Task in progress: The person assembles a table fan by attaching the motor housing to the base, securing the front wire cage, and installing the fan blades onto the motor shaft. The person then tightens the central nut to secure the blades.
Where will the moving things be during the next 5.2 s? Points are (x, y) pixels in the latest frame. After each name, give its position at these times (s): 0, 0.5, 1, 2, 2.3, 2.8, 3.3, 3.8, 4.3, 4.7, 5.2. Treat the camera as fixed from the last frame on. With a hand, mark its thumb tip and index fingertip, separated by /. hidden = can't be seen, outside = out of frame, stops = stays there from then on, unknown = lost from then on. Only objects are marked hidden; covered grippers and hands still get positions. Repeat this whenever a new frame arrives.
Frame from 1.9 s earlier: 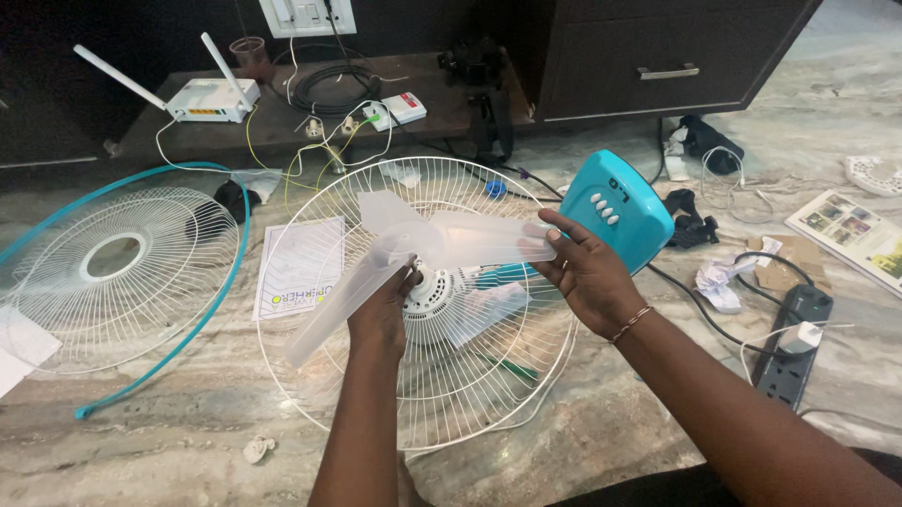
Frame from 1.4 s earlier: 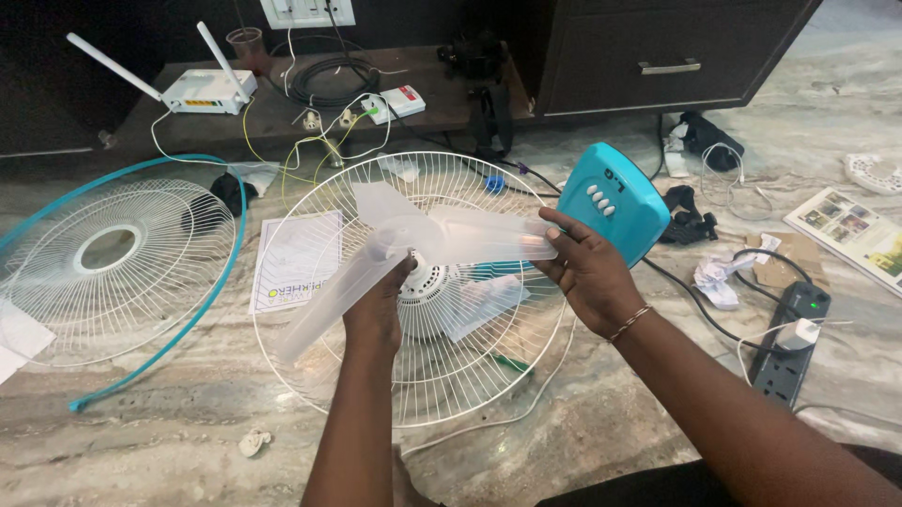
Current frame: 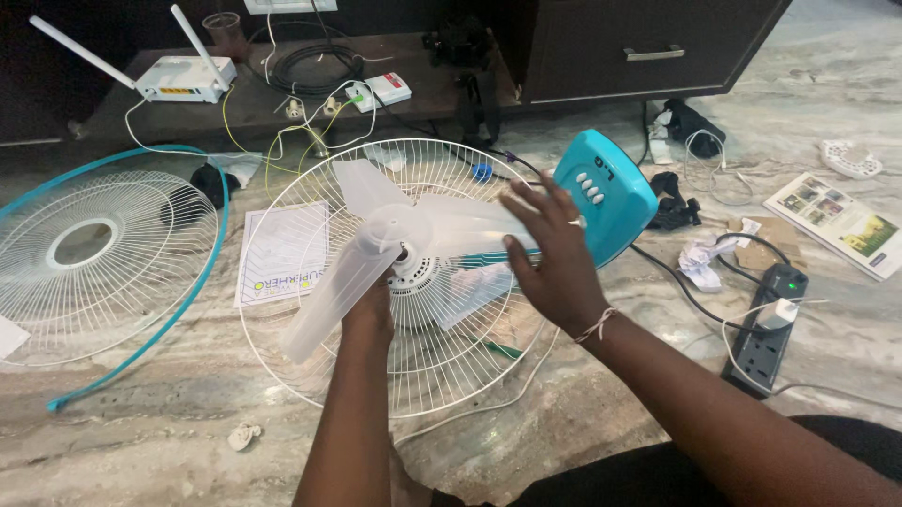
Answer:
translucent three-blade fan propeller: (393, 228) (386, 234) (391, 241) (393, 236) (396, 233) (403, 232) (407, 240) (400, 242) (417, 250) (403, 244) (398, 236)
left hand: (396, 246)/(383, 228) (377, 251)/(369, 240) (391, 263)/(397, 274) (391, 255)/(377, 227) (385, 252)/(375, 226) (389, 253)/(374, 221) (388, 251)/(376, 222) (404, 266)/(371, 254) (415, 276)/(392, 264) (426, 284)/(422, 281) (413, 257)/(411, 252)
right hand: (506, 242)/(501, 197) (379, 245)/(368, 215) (380, 258)/(384, 220) (403, 234)/(392, 204) (399, 233)/(392, 209) (399, 244)/(408, 213) (409, 275)/(405, 214) (428, 272)/(391, 218) (466, 243)/(394, 230) (408, 240)/(396, 215) (414, 239)/(394, 222)

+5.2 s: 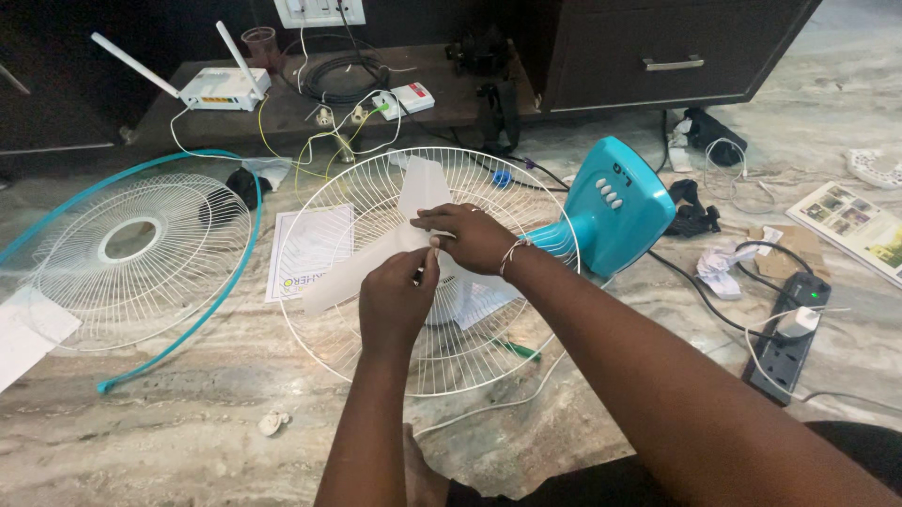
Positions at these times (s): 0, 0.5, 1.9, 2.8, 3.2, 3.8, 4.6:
left hand: (434, 255)/(432, 251) (403, 266)/(414, 229) (423, 277)/(415, 232) (422, 265)/(418, 224) (418, 263)/(414, 224) (420, 265)/(416, 225) (426, 266)/(417, 226)
right hand: (434, 241)/(415, 225) (432, 254)/(419, 222) (489, 290)/(462, 252) (581, 224)/(577, 223) (552, 294)/(555, 292) (622, 277)/(621, 265) (615, 295)/(631, 290)

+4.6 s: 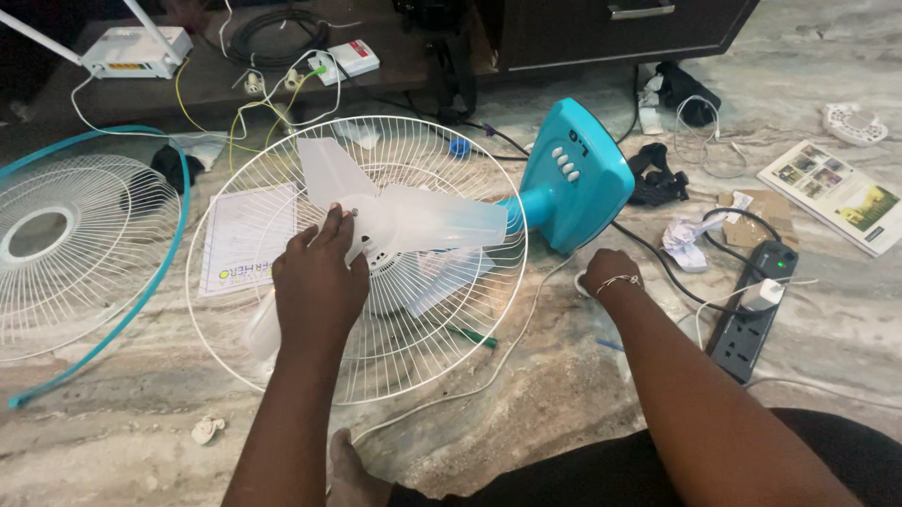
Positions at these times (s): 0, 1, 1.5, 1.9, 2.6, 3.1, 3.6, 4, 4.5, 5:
translucent three-blade fan propeller: (369, 223) (362, 230) (362, 230) (362, 230) (432, 270) (438, 271) (432, 268) stops
teal table fan body with white rear cage: (478, 235) (478, 235) (452, 247) (488, 278) (515, 312) stops
white plastic blade nut: (582, 283) (457, 222) (510, 211) (557, 212) (562, 231) (448, 241) (422, 263) (414, 272) (419, 264) (424, 265)
left hand: (361, 261)/(349, 215) (307, 242)/(282, 227) (237, 298)/(212, 285) (279, 319)/(244, 316) (418, 293)/(394, 254) (458, 318)/(402, 251) (454, 321)/(386, 245) (448, 318)/(391, 246) (446, 323)/(397, 254) (448, 322)/(405, 257)
right hand: (581, 275)/(598, 269) (460, 231)/(458, 205) (519, 209)/(520, 193) (563, 212)/(560, 201) (566, 235)/(566, 215) (453, 248)/(438, 224) (435, 269)/(413, 240) (426, 281)/(404, 255) (415, 284)/(412, 249) (414, 291)/(415, 244)

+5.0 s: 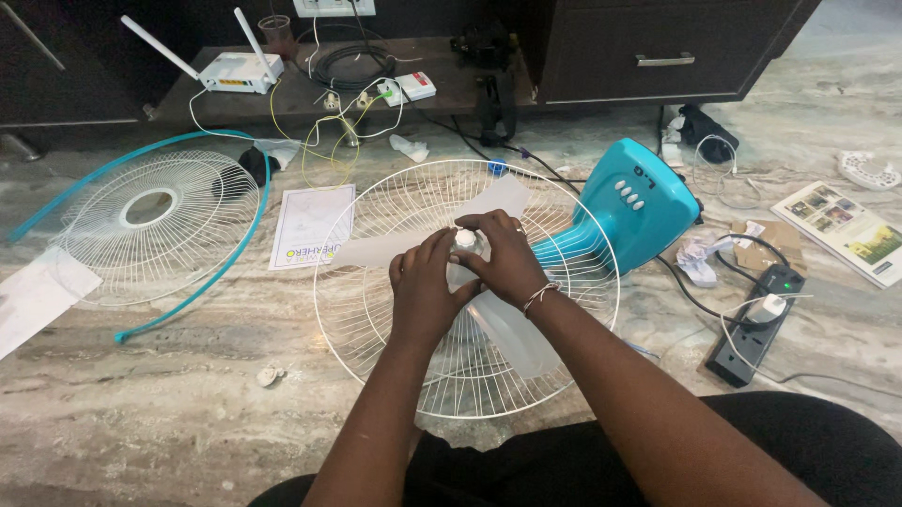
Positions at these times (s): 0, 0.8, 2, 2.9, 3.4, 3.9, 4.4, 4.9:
right hand: (456, 260)/(461, 223) (456, 263)/(468, 229) (458, 265)/(475, 226) (459, 267)/(478, 227) (466, 260)/(490, 219) (464, 260)/(493, 212) (463, 263)/(485, 216) (471, 260)/(477, 229)

